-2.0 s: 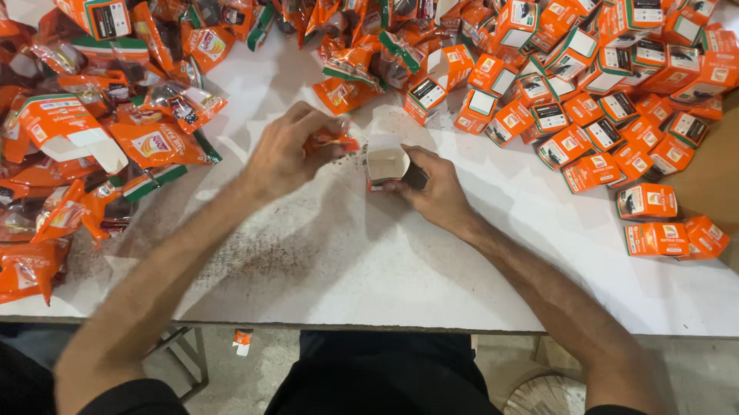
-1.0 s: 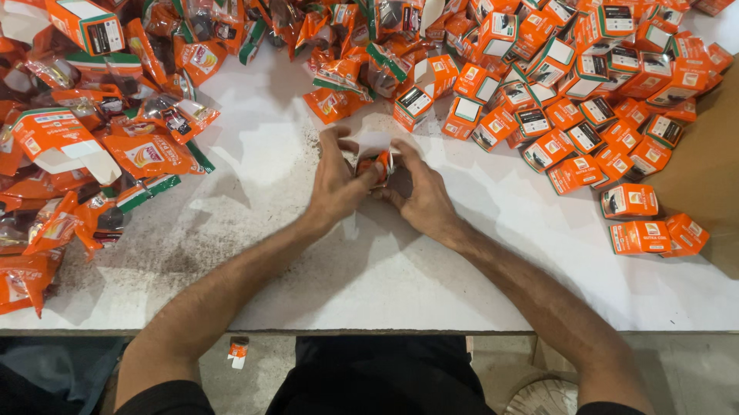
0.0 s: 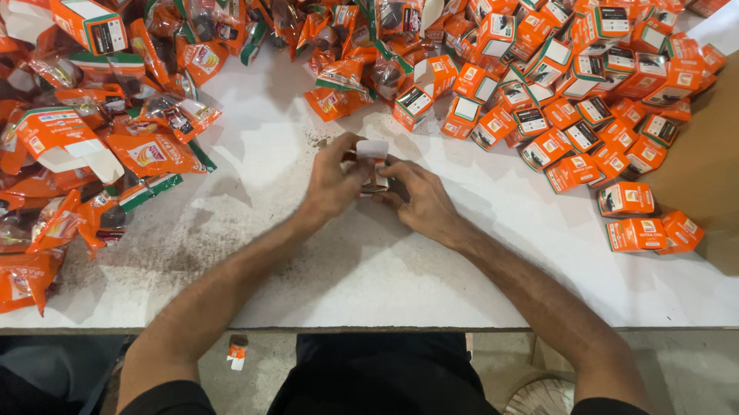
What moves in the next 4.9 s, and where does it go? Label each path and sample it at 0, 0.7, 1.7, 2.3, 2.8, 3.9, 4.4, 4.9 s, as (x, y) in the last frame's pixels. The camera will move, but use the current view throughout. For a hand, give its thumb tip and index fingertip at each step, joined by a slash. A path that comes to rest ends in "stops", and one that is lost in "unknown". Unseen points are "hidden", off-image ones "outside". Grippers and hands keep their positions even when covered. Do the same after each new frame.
small orange carton: (90, 25) (90, 25) hidden (389, 132) (381, 160) (404, 182) (394, 174) (382, 173)
orange plastic pouch: (333, 103) (333, 103) (333, 103) (333, 103) (331, 101) (393, 166) (386, 167) (379, 165)
small orange carton: hidden hidden hidden (121, 109) (238, 114) stops
left hand: (368, 164)/(370, 154) (374, 195)/(376, 180) (154, 25)/outside (374, 180)/(397, 137) (363, 123)/(358, 89) (379, 174)/(386, 162) (389, 172)/(388, 154) (383, 161)/(372, 158)
right hand: (381, 197)/(383, 169) (380, 196)/(392, 168) (411, 148)/(453, 88) (394, 169)/(396, 131) (378, 186)/(396, 137) (387, 194)/(391, 158) (386, 197)/(391, 156) (381, 190)/(397, 151)

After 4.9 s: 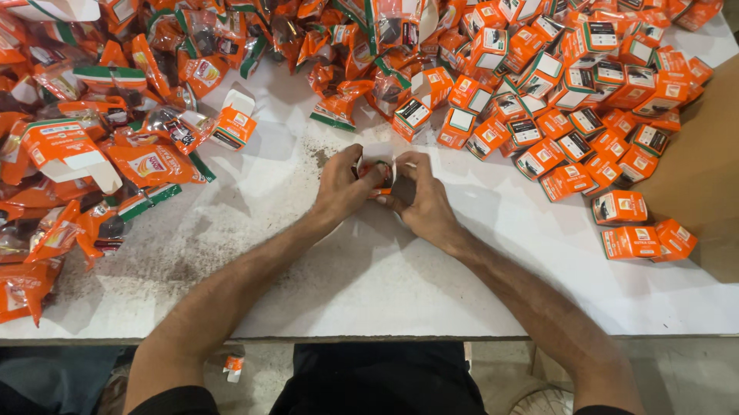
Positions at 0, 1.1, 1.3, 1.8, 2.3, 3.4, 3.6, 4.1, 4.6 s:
small orange carton: (379, 182) (382, 180) (389, 186) (476, 76) (494, 73) hidden hidden hidden hidden
small orange carton: (234, 122) (234, 122) (234, 122) (226, 120) (409, 164) (379, 176) (382, 189) (386, 183) (384, 177)
orange plastic pouch: (338, 107) (338, 107) (338, 107) (338, 107) (338, 107) (335, 132) (372, 167) (382, 170) (384, 170)
left hand: (381, 170)/(370, 167) (377, 194)/(383, 178) (379, 199)/(379, 189) (283, 132)/(248, 93) (381, 194)/(398, 139) (344, 154)/(333, 120) (363, 180)/(361, 152) (378, 194)/(384, 166) (379, 169)/(375, 146)
right hand: (379, 199)/(394, 161) (381, 198)/(401, 175) (382, 200)/(399, 172) (424, 130)/(482, 85) (391, 183)/(409, 145) (382, 201)/(389, 168) (387, 202)/(389, 170) (385, 198)/(393, 157) (379, 198)/(391, 154)

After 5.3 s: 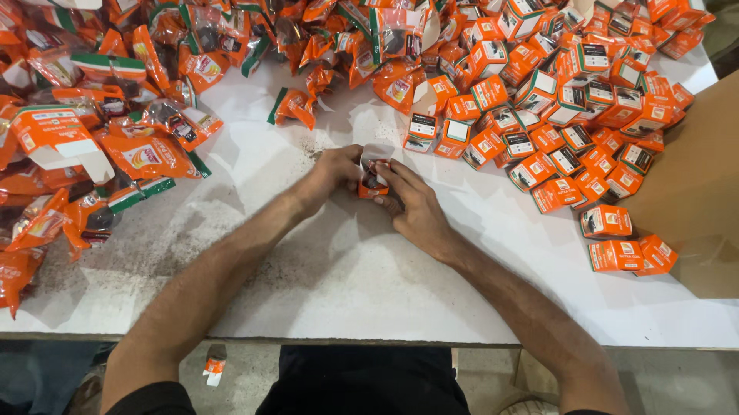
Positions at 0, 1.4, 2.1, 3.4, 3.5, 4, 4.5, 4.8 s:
small orange carton: (58, 138) (58, 138) (25, 120) (375, 172) (386, 176) (383, 179) (375, 177) (377, 175)
orange plastic pouch: (292, 108) (292, 108) (292, 108) (338, 135) (378, 164) (372, 172) stops
left hand: (366, 170)/(370, 170) (363, 201)/(381, 186) (110, 126)/(76, 112) (353, 156)/(349, 142) (372, 179)/(373, 167) (373, 168)/(361, 142) (366, 155)/(369, 163) (360, 159)/(370, 157)
right hand: (378, 202)/(378, 165) (382, 203)/(388, 159) (389, 172)/(420, 123) (373, 200)/(382, 169) (375, 199)/(382, 169) (368, 200)/(386, 159) (377, 197)/(377, 164) (377, 196)/(381, 168)

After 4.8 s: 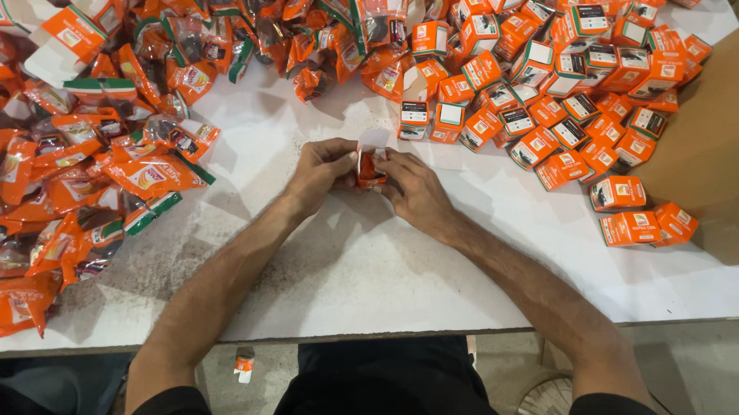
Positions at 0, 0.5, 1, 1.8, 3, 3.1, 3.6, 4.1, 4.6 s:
small orange carton: (69, 41) (69, 41) (69, 41) (80, 46) (386, 176) (387, 175) (382, 167) (369, 167) (371, 169)
orange plastic pouch: (309, 83) (309, 83) (309, 83) (309, 83) (372, 149) (369, 156) (372, 158) (363, 162) hidden
left hand: (356, 153)/(367, 150) (365, 154)/(367, 142) (367, 179)/(374, 164) (100, 61)/(72, 27) (359, 174)/(371, 156) (363, 177)/(380, 157) (379, 158)/(360, 119) (373, 166)/(371, 156) (369, 157)/(367, 153)
right hand: (377, 189)/(377, 160) (375, 190)/(375, 153) (376, 187)/(403, 156) (388, 159)/(411, 109) (372, 193)/(380, 165) (371, 193)/(380, 164) (370, 193)/(382, 160) (373, 190)/(378, 156) (372, 187)/(380, 158)

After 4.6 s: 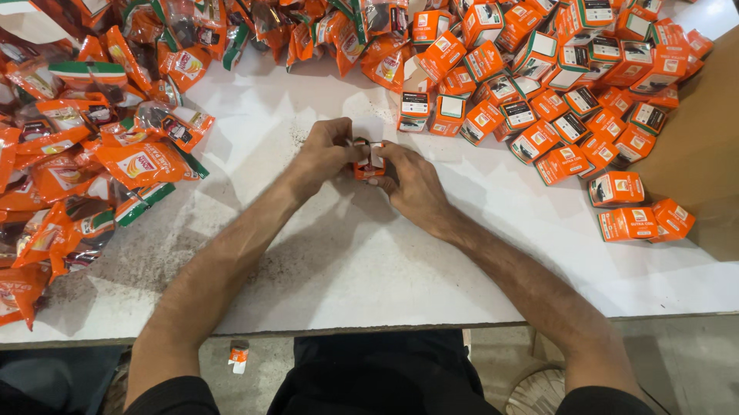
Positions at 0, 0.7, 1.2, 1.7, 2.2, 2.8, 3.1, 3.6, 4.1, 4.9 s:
small orange carton: (30, 20) (30, 20) (30, 20) (235, 111) (359, 166) (378, 179) (367, 172) (364, 168) (358, 168) (367, 171)
orange plastic pouch: (178, 123) (178, 123) (178, 123) (178, 123) (185, 118) (361, 168) (360, 163) (363, 161) (356, 162) hidden
left hand: (367, 149)/(364, 145) (367, 174)/(366, 163) (350, 182)/(363, 156) (73, 15)/(74, 7) (218, 143)/(221, 101) (341, 177)/(347, 160) (355, 182)/(361, 157) (357, 155)/(350, 156) (354, 157)/(351, 152) (367, 188)/(371, 160)
right hand: (370, 180)/(378, 150) (368, 178)/(392, 150) (382, 171)/(370, 146) (374, 169)/(378, 124) (360, 193)/(376, 133) (366, 190)/(367, 157) (359, 192)/(364, 153) (364, 185)/(378, 146) (369, 187)/(365, 149) (376, 185)/(391, 154)

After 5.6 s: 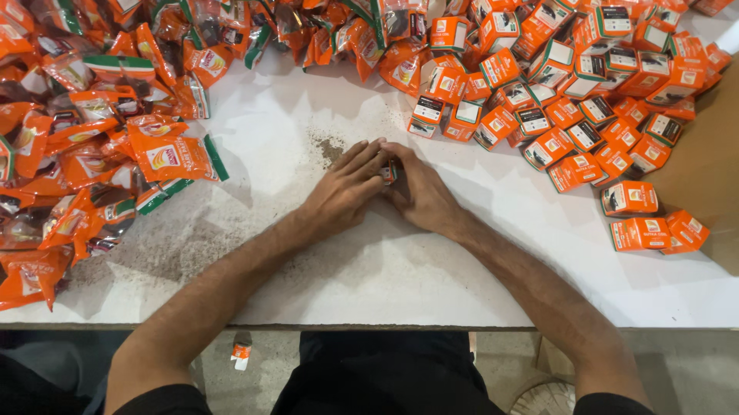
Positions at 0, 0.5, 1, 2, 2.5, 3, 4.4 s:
small orange carton: (389, 172) (503, 30) hidden hidden hidden hidden hidden
small orange carton: hidden hidden hidden hidden (366, 198) (351, 175) (408, 185)
left hand: (368, 193)/(377, 183) (365, 176)/(369, 146) outside unknown
right hand: (384, 193)/(390, 145) (420, 150)/(458, 90) (392, 219)/(390, 179) (404, 229)/(398, 200) (397, 220)/(381, 185) (372, 193)/(348, 156) (396, 206)/(422, 158)

